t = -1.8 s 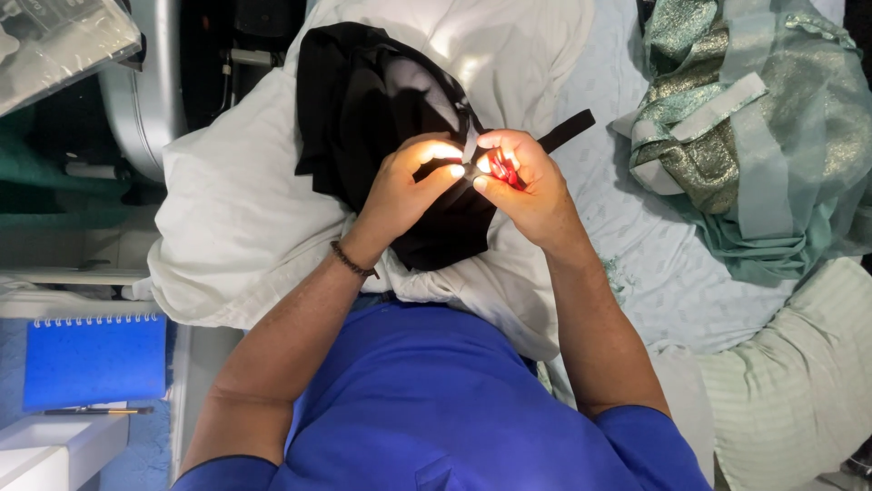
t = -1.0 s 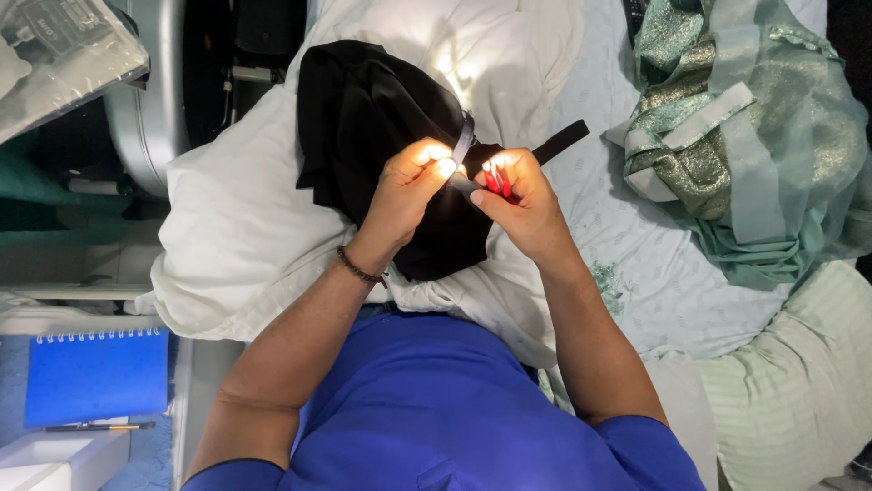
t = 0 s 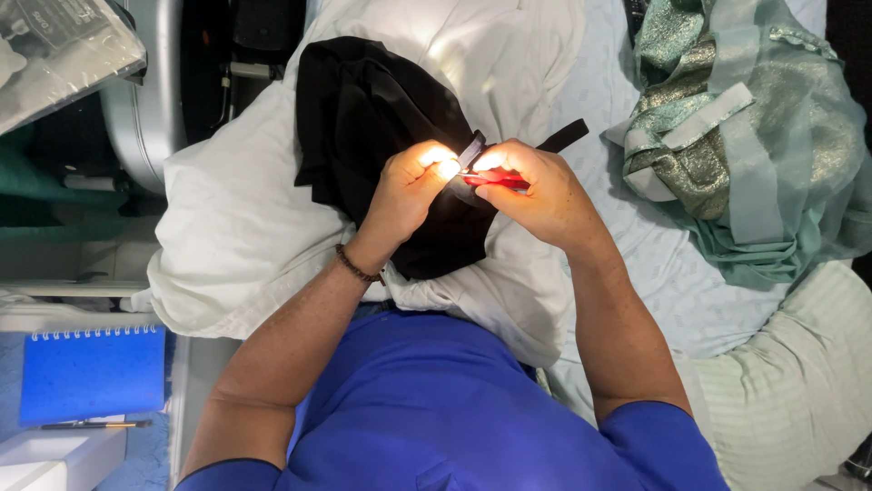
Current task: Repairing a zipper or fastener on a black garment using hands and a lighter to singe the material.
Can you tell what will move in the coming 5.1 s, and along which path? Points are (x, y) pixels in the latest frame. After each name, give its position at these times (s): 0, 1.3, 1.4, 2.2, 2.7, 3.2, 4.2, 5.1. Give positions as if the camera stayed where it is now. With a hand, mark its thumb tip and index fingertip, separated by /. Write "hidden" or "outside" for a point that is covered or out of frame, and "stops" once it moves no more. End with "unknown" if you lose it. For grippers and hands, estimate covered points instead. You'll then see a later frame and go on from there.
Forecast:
left hand: (455, 163)/(457, 172) (445, 153)/(449, 156) (440, 148)/(444, 152) (450, 155)/(454, 163) (453, 159)/(455, 165) (453, 160)/(457, 166) (453, 163)/(454, 167) (442, 155)/(442, 157)
right hand: (481, 193)/(481, 172) (469, 182)/(481, 189) (473, 182)/(484, 191) (484, 180)/(478, 165) (480, 182)/(477, 178) (480, 182)/(473, 177) (467, 187)/(466, 172) (471, 187)/(483, 192)

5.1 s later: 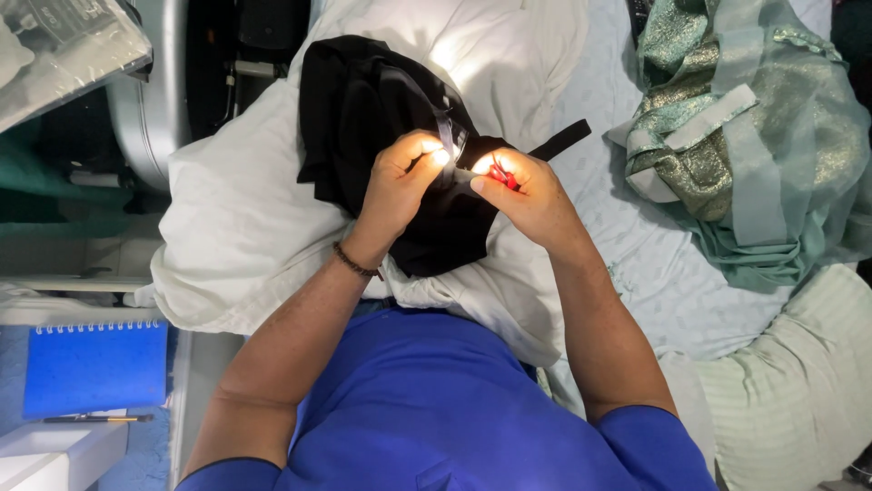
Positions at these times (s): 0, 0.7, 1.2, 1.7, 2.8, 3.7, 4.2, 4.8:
left hand: (445, 153)/(445, 155) (443, 150)/(449, 155) (453, 158)/(453, 164) (454, 162)/(455, 170) (456, 166)/(452, 173) (450, 148)/(452, 151) (436, 139)/(441, 143) (443, 139)/(446, 144)
right hand: (473, 185)/(486, 190) (473, 184)/(481, 188) (495, 176)/(501, 164) (494, 172)/(488, 169) (476, 186)/(478, 180) (471, 179)/(484, 182) (479, 176)/(489, 182) (473, 170)/(469, 169)

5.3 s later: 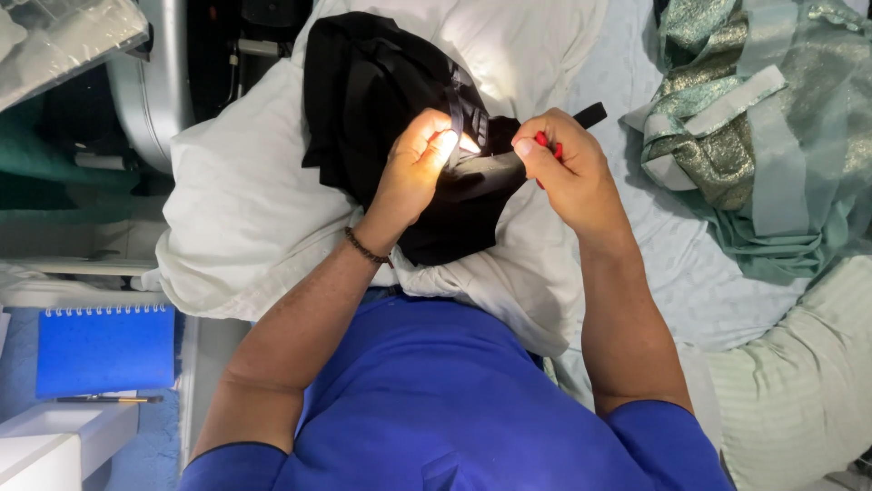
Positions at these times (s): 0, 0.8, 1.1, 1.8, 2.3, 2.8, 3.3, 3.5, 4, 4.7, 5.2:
red thread snips: (548, 145) (579, 148) (649, 232) (537, 178) (515, 165) (525, 154) (525, 162) (520, 170) (540, 162) stops
left hand: (452, 129)/(463, 133) (450, 138)/(458, 140) (440, 128)/(449, 131) (454, 134)/(455, 136) (456, 127)/(458, 130) (488, 168)/(481, 138) (485, 161)/(479, 151) (486, 160)/(481, 154) (484, 167)/(479, 160) (485, 169)/(474, 165) (484, 170)/(467, 174)
right hand: (520, 140)/(517, 152) (557, 134)/(552, 153) (656, 197)/(651, 206) (518, 171)/(513, 155) (489, 154)/(489, 157) (500, 154)/(499, 163) (497, 158)/(496, 156) (495, 160)/(494, 142) (521, 149)/(517, 161) (507, 154)/(509, 159) (515, 154)/(512, 168)

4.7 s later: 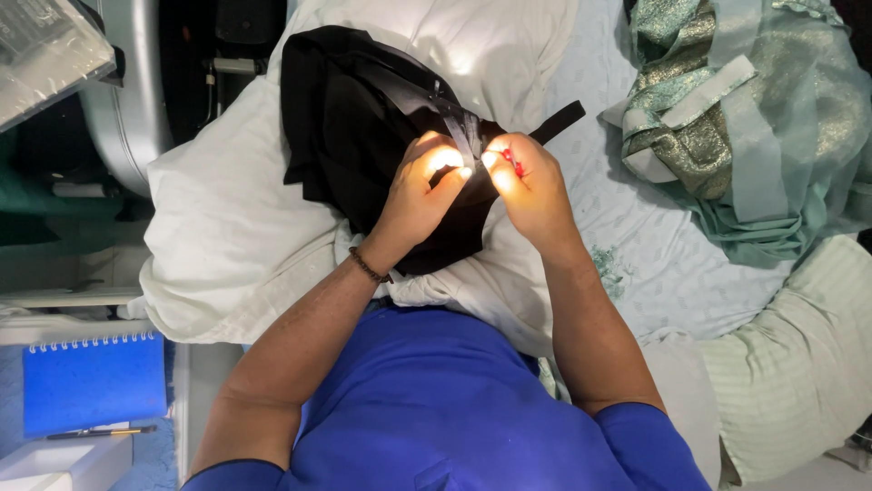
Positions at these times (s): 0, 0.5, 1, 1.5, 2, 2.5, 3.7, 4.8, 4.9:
left hand: (470, 172)/(459, 168) (469, 173)/(452, 178) (477, 187)/(462, 192) (477, 180)/(461, 186) (472, 178)/(459, 182) (451, 161)/(443, 166) (446, 157)/(445, 158) (491, 179)/(500, 162) (483, 171)/(489, 157)
right hand: (490, 156)/(492, 161) (497, 156)/(495, 170) (481, 155)/(477, 159) (504, 162)/(502, 173) (499, 169)/(498, 169) (654, 239)/(645, 244) (478, 159)/(478, 160) (496, 160)/(495, 163) (492, 163)/(491, 164)

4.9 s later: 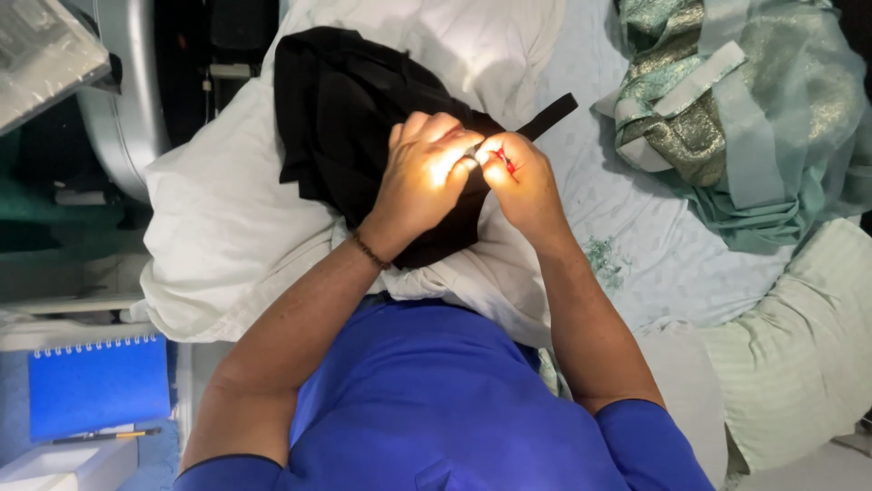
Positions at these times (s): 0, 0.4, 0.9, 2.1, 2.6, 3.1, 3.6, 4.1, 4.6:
red thread snips: (505, 162) (505, 156) (504, 161) (489, 164) (474, 170) (471, 170) (492, 167) (502, 180) (613, 256)
left hand: (474, 163)/(480, 149) (459, 153)/(455, 161) (462, 165)/(439, 146) (446, 155)/(451, 151) (442, 152)/(445, 150) (441, 153)/(445, 152) (436, 148)/(439, 149) (462, 177)/(461, 175) (442, 96)/(431, 110)
right hand: (484, 155)/(483, 156) (483, 153)/(480, 156) (477, 158)/(475, 140) (477, 173)/(480, 136) (472, 178)/(468, 158) (473, 176)/(465, 163) (488, 178)/(487, 148) (471, 182)/(474, 188) (598, 259)/(604, 263)

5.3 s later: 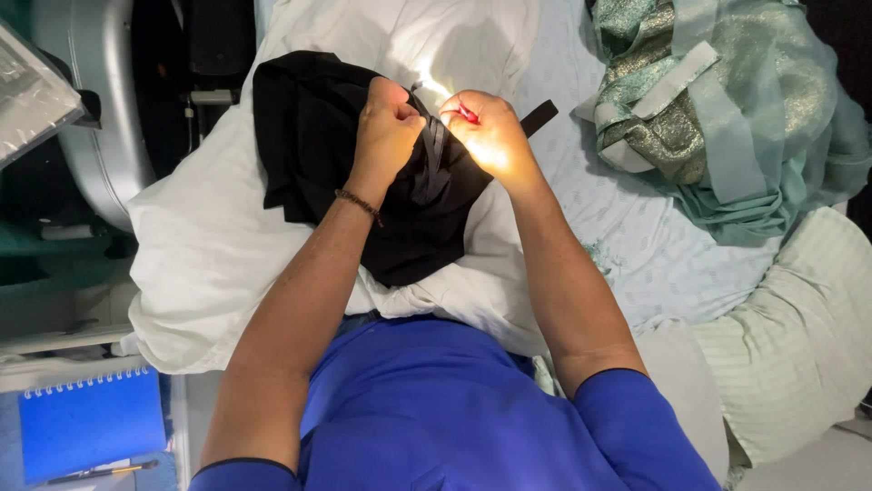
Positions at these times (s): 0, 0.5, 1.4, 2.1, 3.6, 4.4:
red thread snips: (466, 112) (465, 106) (587, 220) (479, 183) (473, 169) (476, 162)
left hand: (410, 123)/(404, 105) (416, 119)/(416, 104) (418, 178)/(396, 162) (426, 183)/(416, 170) (428, 185)/(412, 147) (419, 173)/(414, 152)
right hand: (452, 118)/(444, 123) (440, 108)/(437, 117) (561, 214)/(562, 210) (465, 174)/(463, 177) (440, 164)/(433, 149) (449, 160)/(443, 151)

